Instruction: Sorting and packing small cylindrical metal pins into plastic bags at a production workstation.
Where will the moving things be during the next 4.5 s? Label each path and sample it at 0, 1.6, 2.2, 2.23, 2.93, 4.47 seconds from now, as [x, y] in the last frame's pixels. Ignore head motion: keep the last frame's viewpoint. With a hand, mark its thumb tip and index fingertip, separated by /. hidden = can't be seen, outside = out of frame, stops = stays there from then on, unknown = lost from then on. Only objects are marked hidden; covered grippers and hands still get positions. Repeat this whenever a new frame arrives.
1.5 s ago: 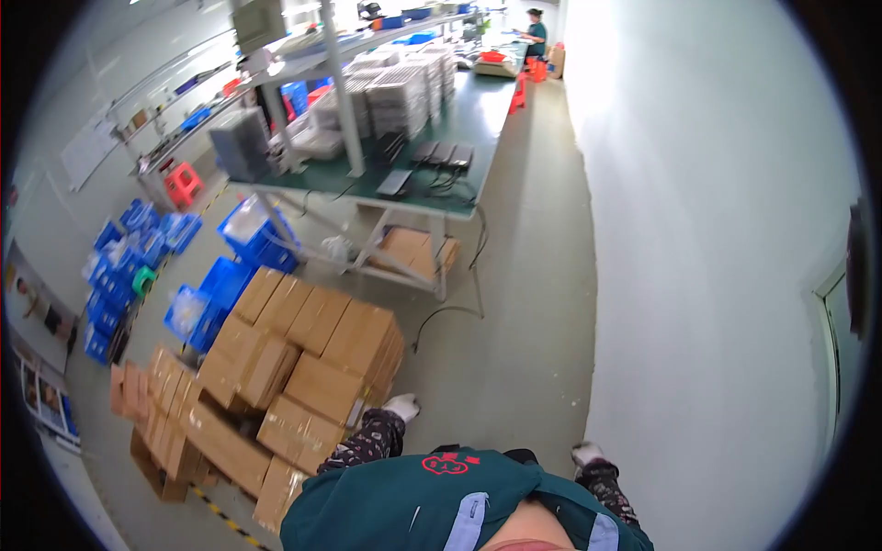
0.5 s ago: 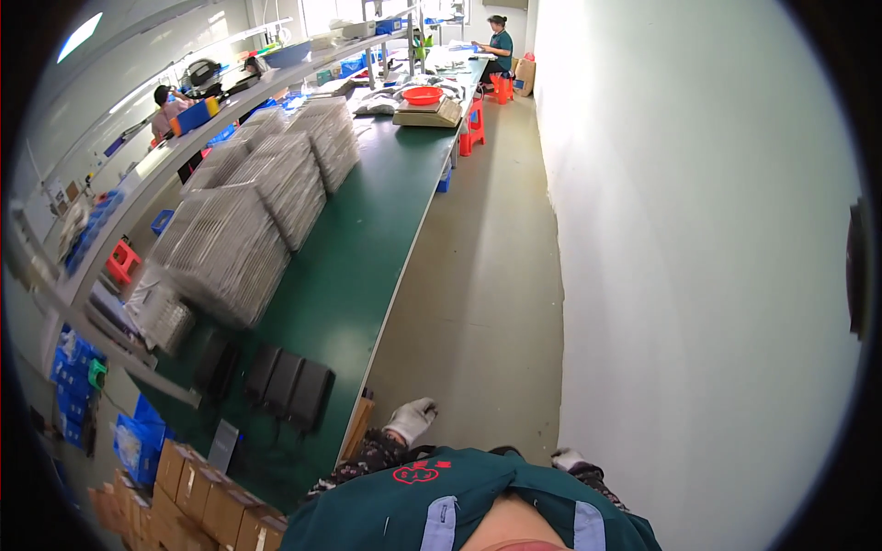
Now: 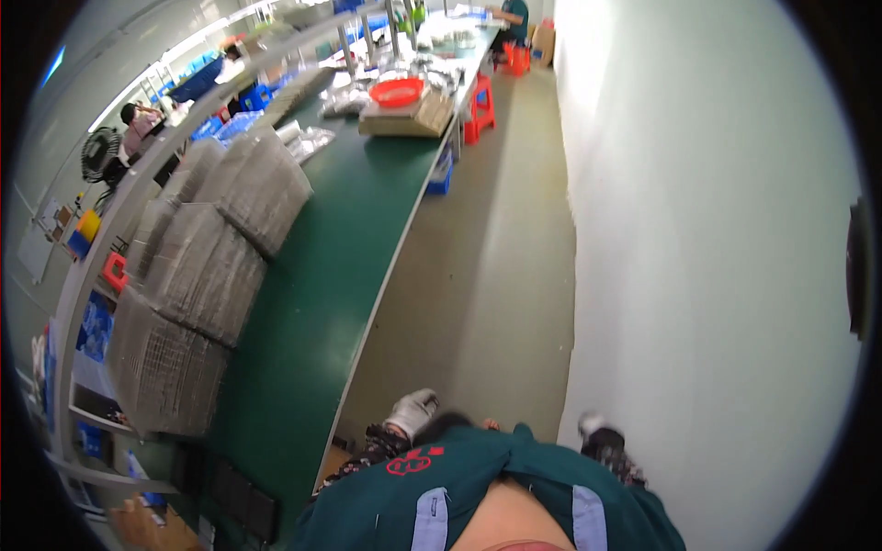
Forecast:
black-framed eyeglasses: hidden [410, 75] [410, 75] [410, 75] [414, 104] [455, 14]
left hand: [434, 402]/[435, 398] [423, 30]/[421, 28] [388, 69]/[385, 69] [388, 75]/[386, 76] [392, 113]/[391, 119] [447, 10]/[442, 9]
right hand: [584, 433]/[585, 431] [497, 33]/[494, 34] [433, 58]/[431, 62] [429, 64]/[428, 68] [417, 79]/[424, 84] [466, 10]/[469, 7]

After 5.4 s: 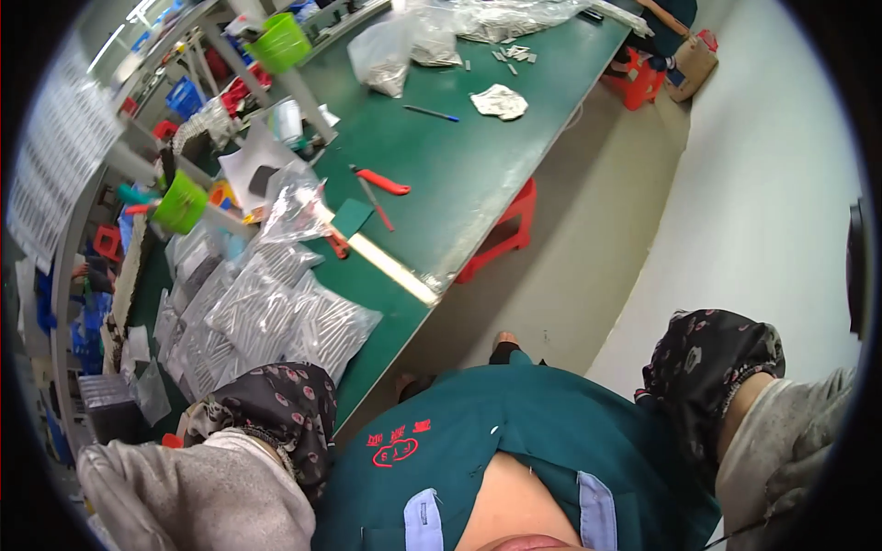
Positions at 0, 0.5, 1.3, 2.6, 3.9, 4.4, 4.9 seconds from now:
white handwritten paper label: hidden hidden hidden hidden [446, 19] [468, 15] [478, 17]
medium clear zip bag for pins: [434, 37] [434, 37] [434, 37] [441, 41] [441, 11] stops

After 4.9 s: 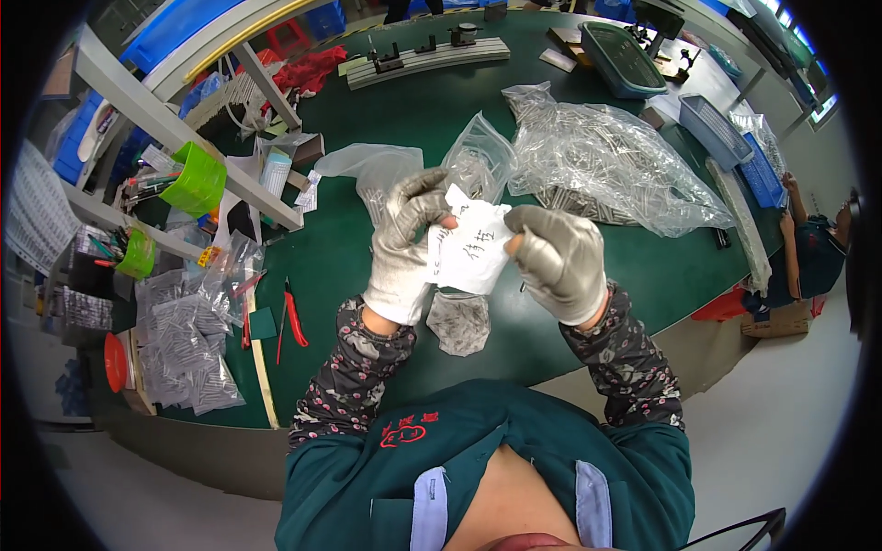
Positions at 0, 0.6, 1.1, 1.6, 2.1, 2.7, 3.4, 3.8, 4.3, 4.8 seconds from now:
white handwritten paper label: [470, 244] [452, 260] [471, 253] [478, 233] [513, 207] [514, 298] stops
small clear bag with a few pins: hidden hidden hidden hidden hidden [467, 174] [470, 156] [493, 151] [469, 248] [472, 262]
translucent grey handwritten slip: hidden hidden hidden hidden hidden hidden hidden [502, 140] [479, 247] [465, 272]
medium clear zip bag for pins: [478, 160] [478, 160] [478, 160] [478, 160] [478, 160] [473, 182] [464, 184] [467, 176] [471, 166] [471, 166]
left hand: [456, 230]/[452, 215] [456, 240]/[445, 235] [452, 221]/[462, 207] [453, 240]/[455, 221] [430, 208]/[432, 188] [437, 228]/[449, 214] [437, 219]/[445, 184] [474, 211]/[469, 170] [437, 242]/[435, 230] [409, 249]/[418, 249]
right hand: [515, 243]/[515, 233] [493, 297]/[502, 283] [499, 255]/[499, 249] [506, 233]/[506, 233] [540, 205]/[539, 205] [547, 191]/[542, 180] [493, 120]/[492, 132] [538, 95]/[529, 117] [539, 187]/[542, 123] [557, 202]/[536, 195]

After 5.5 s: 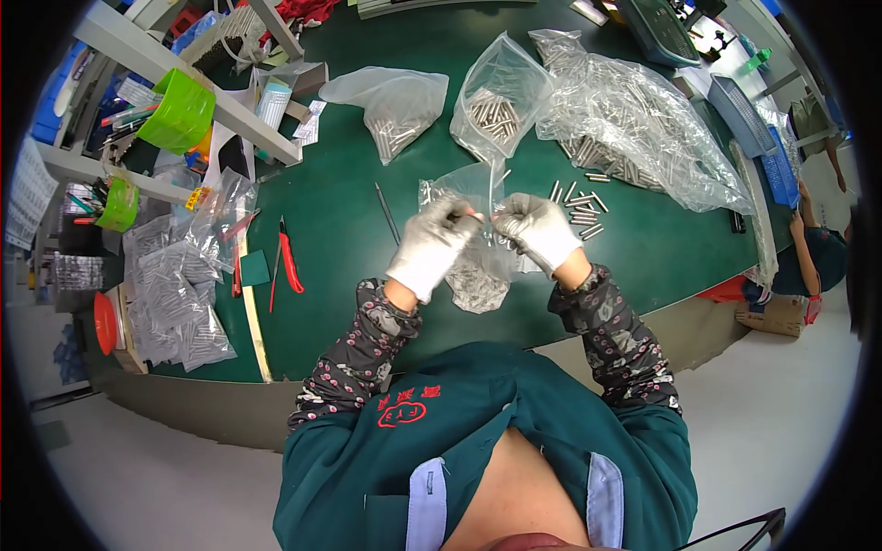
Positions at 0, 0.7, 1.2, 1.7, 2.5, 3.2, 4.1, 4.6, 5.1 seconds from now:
small clear bag with a few pins: [463, 204] [467, 213] [452, 215] [456, 208] [456, 208] [456, 208] [466, 219] [446, 221] [433, 201]
translucent grey handwritten slip: [468, 218] [452, 218] [464, 227] [484, 241] [488, 230] [505, 236] [536, 241] [503, 248] hidden
left hand: [475, 222]/[468, 218] [427, 221]/[433, 220] [461, 248]/[459, 245] [502, 253]/[490, 198] [479, 245]/[463, 201] [463, 263]/[472, 253] [428, 260]/[440, 246] [413, 263]/[427, 248] [421, 252]/[437, 237]
right hand: [491, 217]/[495, 222] [516, 194]/[515, 196] [461, 254]/[464, 236] [518, 235]/[502, 195] [528, 236]/[533, 231] [544, 227]/[541, 218] [569, 244]/[574, 243] [537, 238]/[543, 239] [458, 201]/[469, 190]

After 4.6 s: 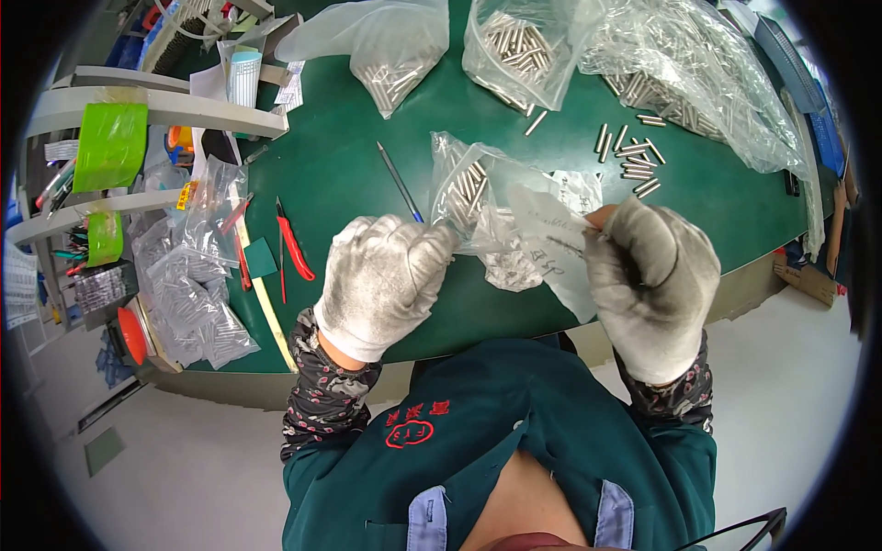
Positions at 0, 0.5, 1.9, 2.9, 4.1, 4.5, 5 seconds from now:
white handwritten paper label: [576, 190] hidden [565, 186] [358, 188] stops
small clear bag with a few pins: [471, 193] [451, 169] [293, 87] stops
medium clear zip bag for pins: [521, 48] [521, 48] [521, 48] [521, 48] [533, 170] stops
stained white cloth: [513, 253] [513, 253] [513, 253] [315, 170] [311, 164] stops
bunch of metal pins: [517, 48] [517, 48] [517, 48] [517, 48] [479, 173] [492, 173] [492, 170]
left hand: [432, 252]/[448, 237] [442, 236]/[461, 219] [465, 227]/[474, 183] [301, 205]/[277, 196] [445, 142]/[424, 122] [442, 34]/[445, 24] [461, 158]/[460, 165]
right hand: [602, 233]/[611, 239] [485, 172]/[500, 155] [582, 198]/[586, 205] [466, 179]/[481, 144] [604, 196]/[604, 189] stops

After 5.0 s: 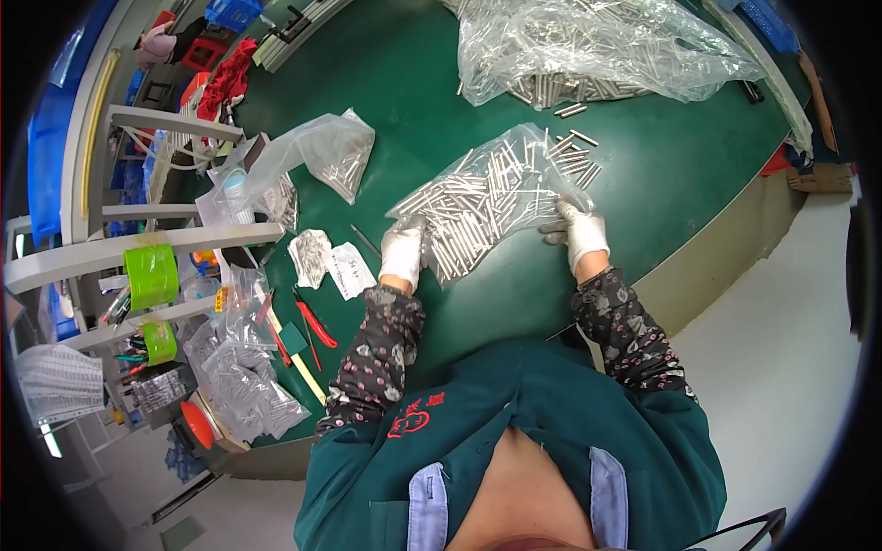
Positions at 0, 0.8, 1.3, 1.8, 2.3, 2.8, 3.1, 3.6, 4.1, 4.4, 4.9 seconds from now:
medium clear zip bag for pins: [485, 202] [505, 189] [528, 213] [489, 235] [457, 247] [401, 283] [392, 274] [425, 260] [455, 5] [367, 16] [374, 77]
bunch of metal pins: [462, 214] [526, 164] [552, 150] [532, 159] stops
left hand: [422, 216]/[426, 221] [477, 152]/[477, 166] [438, 173]/[437, 171] [403, 197]/[386, 159] [388, 284]/[394, 293] [341, 363]/[349, 360] [379, 384]/[389, 368] [389, 377]/[389, 341] [365, 344]/[363, 335] [366, 360]/[365, 351] [399, 335]/[391, 321]
right hand: [558, 202]/[557, 196] [561, 189]/[522, 196] unknown

